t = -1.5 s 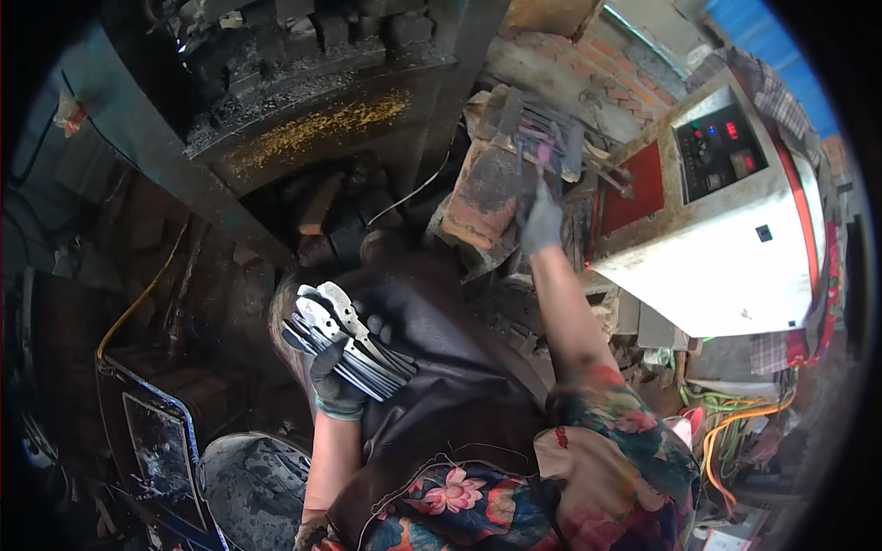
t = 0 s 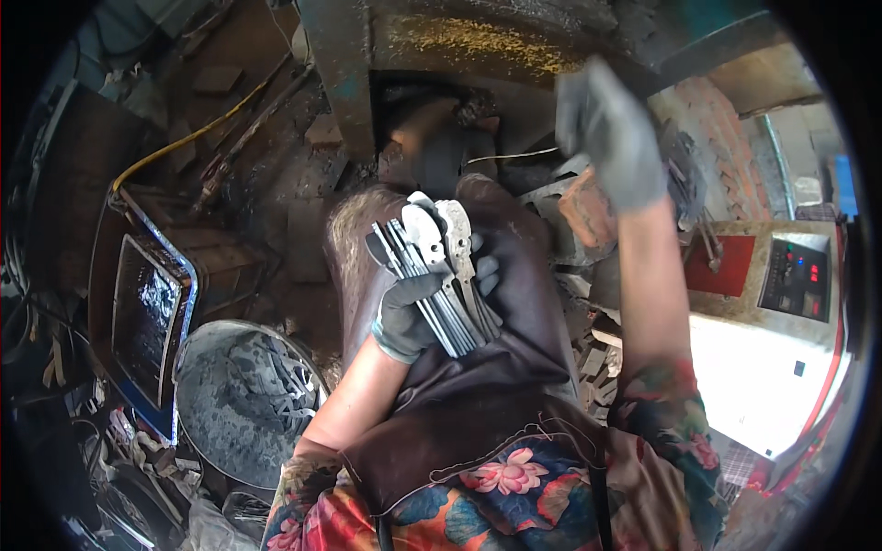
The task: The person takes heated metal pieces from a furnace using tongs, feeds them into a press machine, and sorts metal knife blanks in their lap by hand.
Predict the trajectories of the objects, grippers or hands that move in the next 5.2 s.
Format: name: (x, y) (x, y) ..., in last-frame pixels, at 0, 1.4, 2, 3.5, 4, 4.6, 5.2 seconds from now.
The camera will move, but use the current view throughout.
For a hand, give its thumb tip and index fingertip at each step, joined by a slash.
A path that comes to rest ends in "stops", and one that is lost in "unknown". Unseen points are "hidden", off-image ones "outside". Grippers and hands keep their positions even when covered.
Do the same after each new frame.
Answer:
bundle of flat metal blanks: (434, 273) (463, 282) (459, 278) (458, 277) (443, 275) stops
flat steel blank: (643, 170) (643, 170) hidden (658, 168) outside hidden hidden
right hand: (589, 71)/(564, 97) (664, 214)/(646, 205) (649, 159)/(625, 163) (659, 210)/(636, 212) (599, 9)/(570, 20) outside (500, 331)/(499, 336)

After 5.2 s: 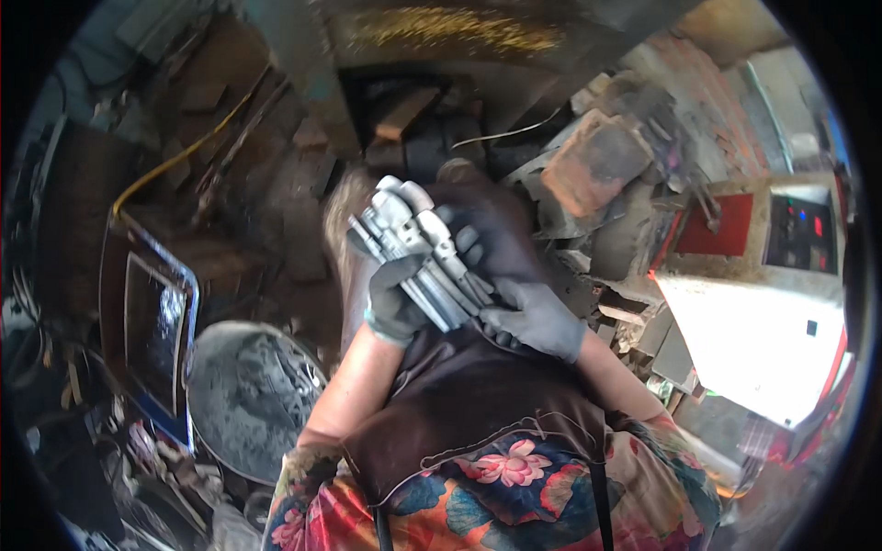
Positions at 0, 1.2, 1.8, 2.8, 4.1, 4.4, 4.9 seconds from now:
flat steel blank: hidden outside (56, 198) hidden hidden hidden hidden
flat steel blank: (452, 259) (638, 138) stops
flat steel blank: hidden hidden hidden hidden (431, 241) (467, 236) (670, 174)
left hand: (413, 262)/(447, 212) (410, 266)/(435, 218) (431, 263)/(463, 219) (415, 263)/(433, 216) (419, 260)/(439, 209) (419, 269)/(424, 216) (423, 260)/(433, 211)
right hand: (484, 310)/(485, 315) (581, 38)/(533, 51) (237, 86)/outside (576, 12)/(552, 40) (473, 288)/(486, 278) (490, 286)/(487, 268) (663, 178)/(642, 179)

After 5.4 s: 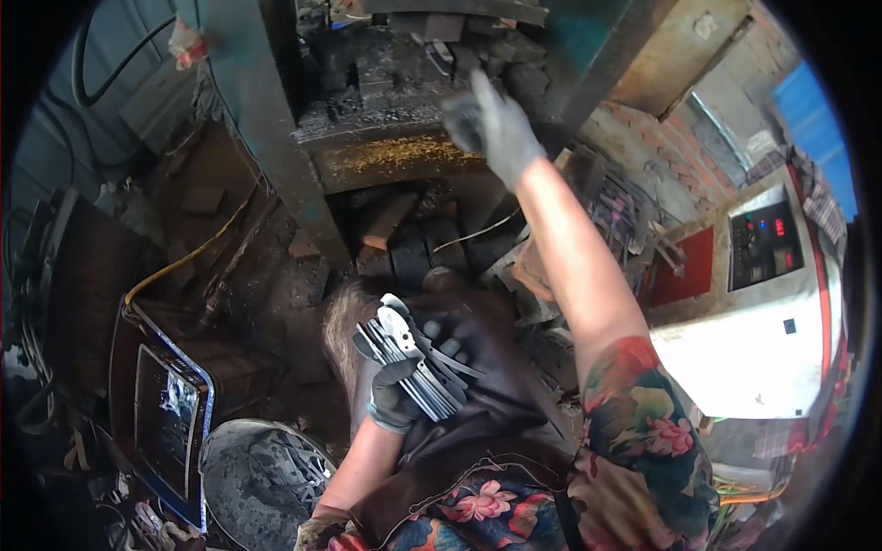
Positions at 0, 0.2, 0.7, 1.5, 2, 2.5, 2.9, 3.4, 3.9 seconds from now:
flat steel blank: (615, 227) (615, 227) (615, 227) (462, 78) hidden hidden hidden hidden (441, 54)
flat steel blank: hidden hidden hidden hidden hidden hidden (528, 259) (607, 232) hidden
right hand: (474, 76)/(452, 105) (445, 91)/(421, 124) (574, 232)/(548, 229) (497, 103)/(476, 129) (460, 54)/(447, 70) (470, 225)/(467, 260) (547, 307)/(529, 322) (613, 244)/(592, 249) (446, 66)/(426, 92)

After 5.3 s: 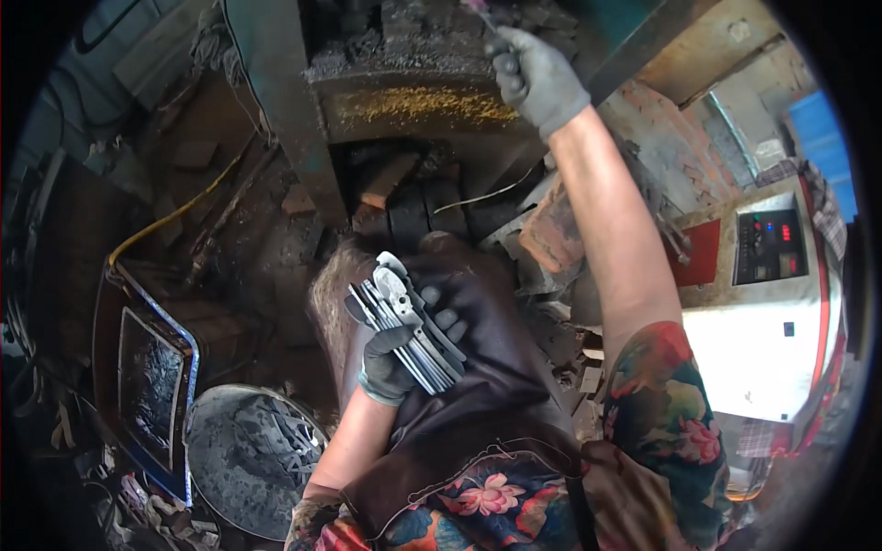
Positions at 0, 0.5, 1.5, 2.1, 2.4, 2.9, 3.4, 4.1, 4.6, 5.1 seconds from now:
flat steel blank: (487, 17) hidden hidden (477, 12) (490, 34) hidden hidden hidden hidden hidden
flat steel blank: hidden hidden hidden hidden hidden hidden hidden hidden (421, 316) (445, 313)
left hand: (408, 335)/(418, 285) (406, 334)/(431, 283) (409, 335)/(411, 276) (412, 334)/(426, 292) (426, 326)/(452, 298) (393, 338)/(407, 288) (412, 333)/(425, 300) (413, 340)/(429, 314) (416, 330)/(427, 296) (411, 335)/(429, 291)
right hand: (499, 29)/(493, 48) (502, 25)/(478, 48) (588, 253)/(577, 252) (533, 66)/(505, 86) (503, 74)/(473, 85) (561, 213)/(540, 219) (634, 251)/(618, 248) (489, 6)/(475, 23) (483, 291)/(489, 305) (486, 327)/(480, 336)

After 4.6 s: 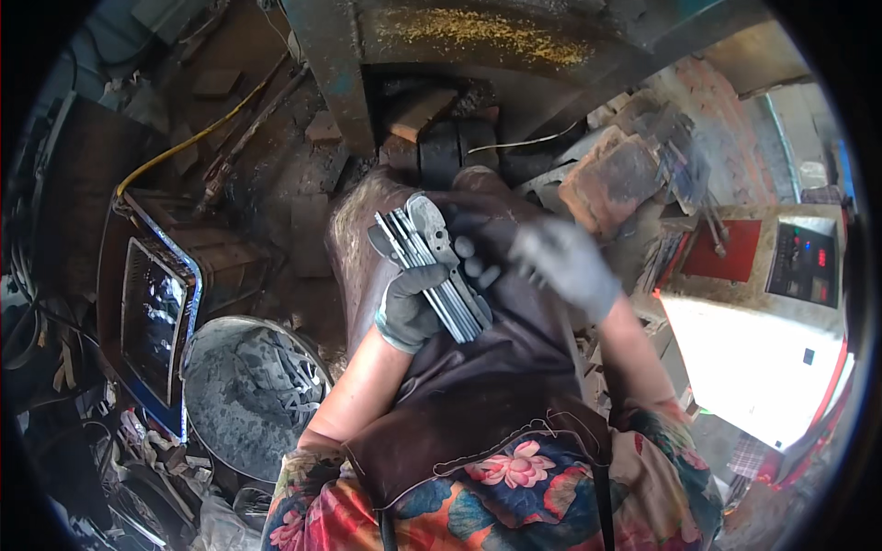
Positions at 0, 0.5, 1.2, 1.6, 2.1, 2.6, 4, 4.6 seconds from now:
bundle of flat metal blanks: (430, 267) (432, 268) (450, 264) (435, 264) (428, 273) (441, 267) (428, 262) (424, 268)
flat steel blank: (448, 255) (474, 255) (674, 199) (674, 198) (675, 196) (676, 195) hidden hidden
flat steel blank: hidden hidden hidden hidden hidden hidden (456, 244) (630, 182)
left hand: (440, 271)/(457, 233) (434, 275)/(458, 229) (452, 273)/(460, 230) (438, 276)/(458, 232) (434, 278)/(453, 240) (447, 277)/(450, 223) (444, 269)/(467, 213) (416, 282)/(427, 215)
right hand: (520, 236)/(522, 254) (515, 277)/(507, 286) (662, 222)/(652, 217) (644, 115)/(618, 124) (337, 91)/(325, 88) (664, 188)/(645, 181) (487, 282)/(502, 280) (621, 217)/(595, 220)

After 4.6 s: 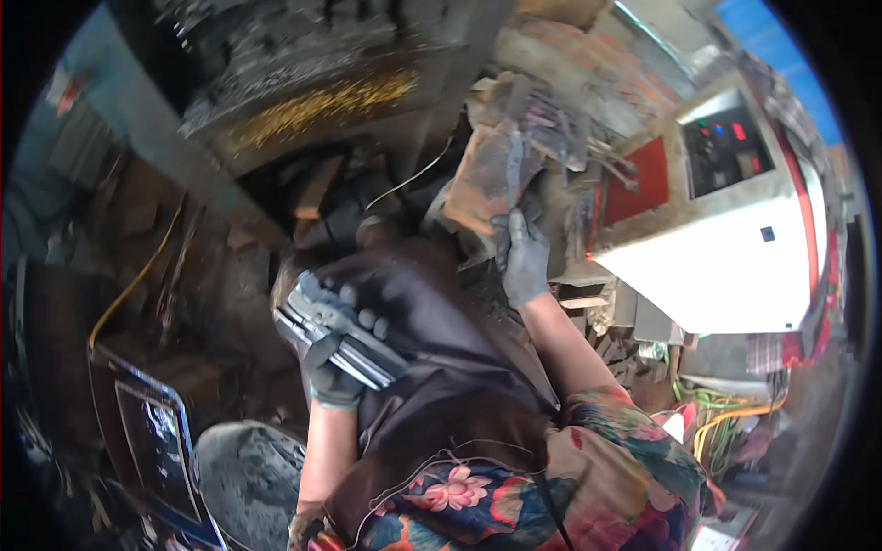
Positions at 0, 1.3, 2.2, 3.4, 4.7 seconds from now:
flat steel blank: (514, 172) hidden hidden hidden (549, 145)
flat steel blank: hidden hidden hidden (352, 307) (529, 138)
left hand: (331, 345)/(329, 285) (341, 342)/(350, 305) (351, 335)/(343, 277) (343, 334)/(340, 272) (340, 334)/(333, 274)
right hand: (517, 209)/(495, 223) (174, 268)/(168, 255) (491, 128)/(462, 152) (393, 329)/(408, 328) (534, 154)/(515, 158)

